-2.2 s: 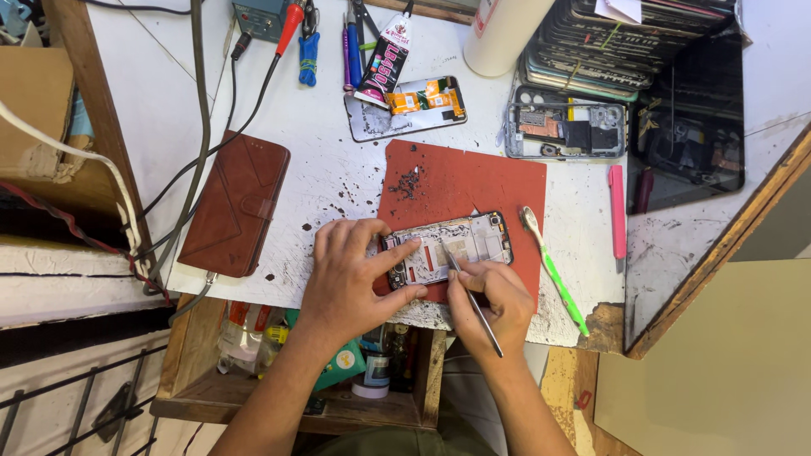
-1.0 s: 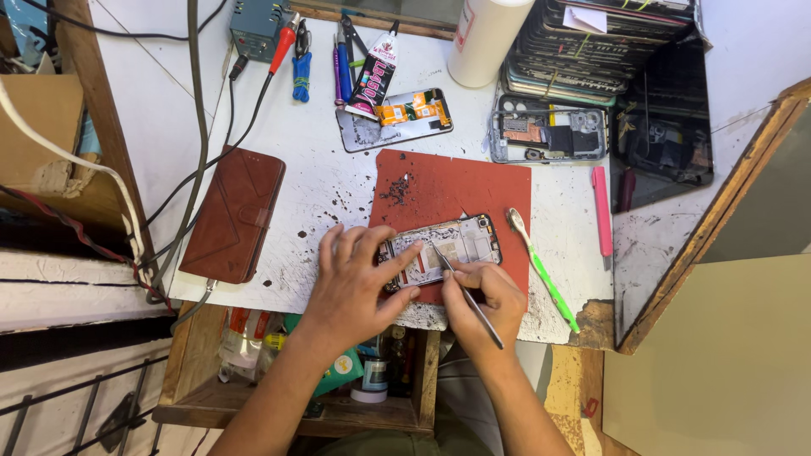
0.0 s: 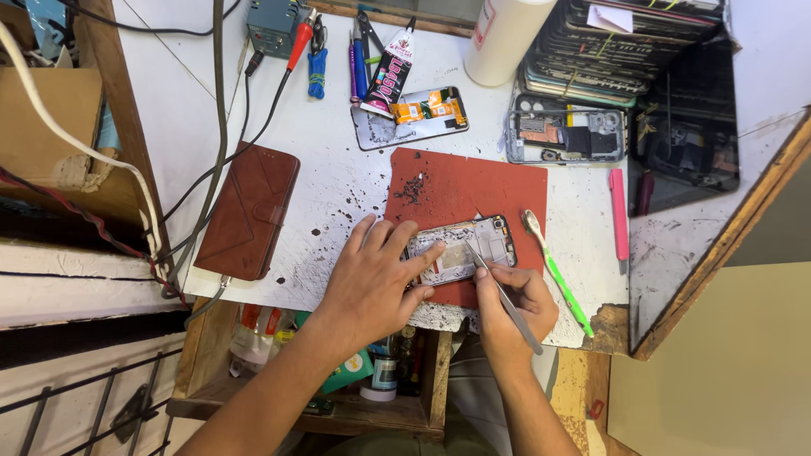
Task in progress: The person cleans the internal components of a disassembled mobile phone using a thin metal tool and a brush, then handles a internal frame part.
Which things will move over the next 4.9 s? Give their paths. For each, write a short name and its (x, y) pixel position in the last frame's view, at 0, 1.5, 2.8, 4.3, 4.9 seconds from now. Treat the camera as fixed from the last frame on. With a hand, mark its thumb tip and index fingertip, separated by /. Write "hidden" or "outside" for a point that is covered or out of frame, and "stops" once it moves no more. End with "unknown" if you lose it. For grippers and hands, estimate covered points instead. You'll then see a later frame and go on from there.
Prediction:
metal tweezers: (503, 298) (507, 299) (508, 300) (549, 307) (586, 247)
left hand: (430, 291)/(439, 246) (431, 289)/(441, 246) (430, 288)/(440, 245) (434, 288)/(442, 246) (434, 290)/(415, 210)
right hand: (485, 273)/(492, 276) (493, 275)/(501, 280) (494, 276)/(503, 283) (537, 273)/(543, 280) (541, 279)/(589, 236)

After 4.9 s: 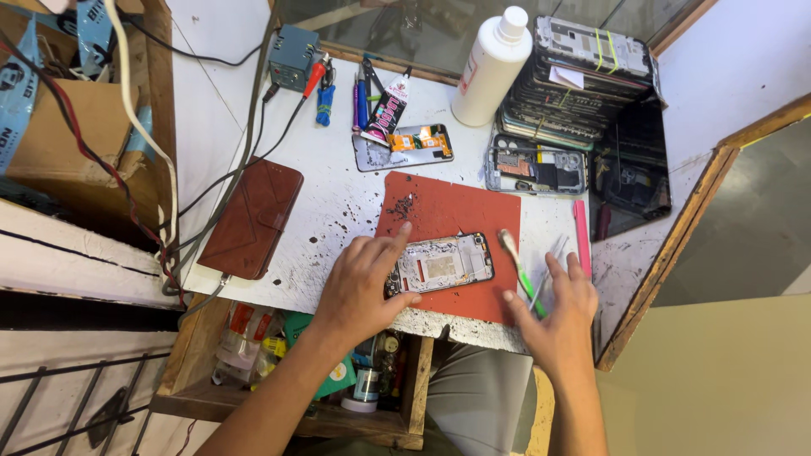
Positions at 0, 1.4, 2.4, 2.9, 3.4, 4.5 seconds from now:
silver phone mid-frame with black rim: (438, 265) (464, 209) (430, 224) (423, 218) (409, 207) (439, 238)
left hand: (418, 300)/(404, 226) (394, 232)/(371, 195) (403, 228)/(407, 231) (402, 215)/(400, 227) (389, 210)/(390, 221) (390, 264)/(407, 233)
right hand: (512, 294)/(552, 256) (472, 226)/(469, 226) (450, 251)/(446, 240) (442, 241)/(437, 241) (439, 229)/(438, 237) (463, 259)/(453, 261)

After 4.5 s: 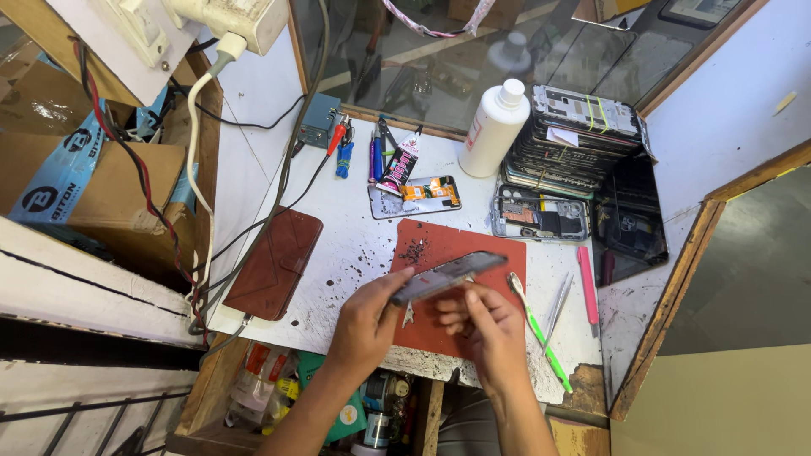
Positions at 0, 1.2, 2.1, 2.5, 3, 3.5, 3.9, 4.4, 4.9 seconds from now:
silver phone mid-frame with black rim: (447, 276) (430, 299) (437, 307) stops
metal tweezers: (558, 308) (579, 294) (539, 354) (516, 349) (516, 361) stops
left hand: (401, 301)/(417, 272) (343, 289)/(337, 305) (426, 343)/(405, 271) (432, 346)/(412, 282) stops
right hand: (470, 297)/(461, 299) (578, 303)/(584, 303) (513, 345)/(520, 336) (489, 326)/(495, 329) (491, 344)/(498, 343) stops

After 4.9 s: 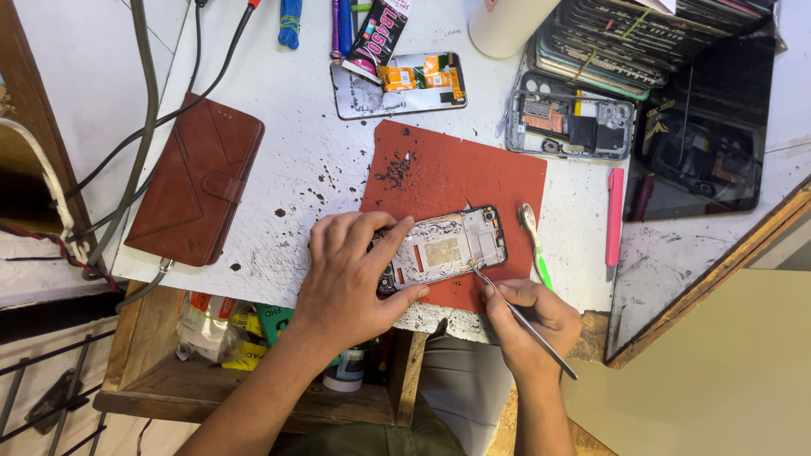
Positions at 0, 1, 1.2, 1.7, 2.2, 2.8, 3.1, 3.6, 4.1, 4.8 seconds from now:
metal tweezers: (525, 323) (530, 323) (499, 296) (493, 294) (498, 296) (492, 296) (495, 293) (494, 292) (498, 296) (492, 291)
right hand: (493, 292)/(499, 295) (498, 288)/(506, 293) (475, 271)/(485, 275) (471, 264)/(479, 268) (471, 266)/(478, 271) (468, 266)/(474, 269) stops

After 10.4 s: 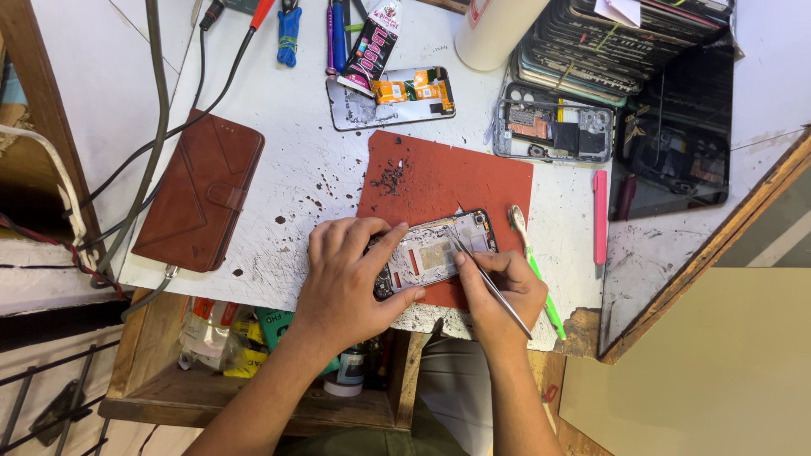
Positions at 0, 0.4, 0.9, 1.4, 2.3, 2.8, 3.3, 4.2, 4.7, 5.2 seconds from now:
left hand: (420, 298)/(399, 227) (420, 296)/(400, 226) (419, 295)/(398, 225) (417, 283)/(393, 214) (394, 177)/(396, 168) (419, 277)/(408, 223) stops

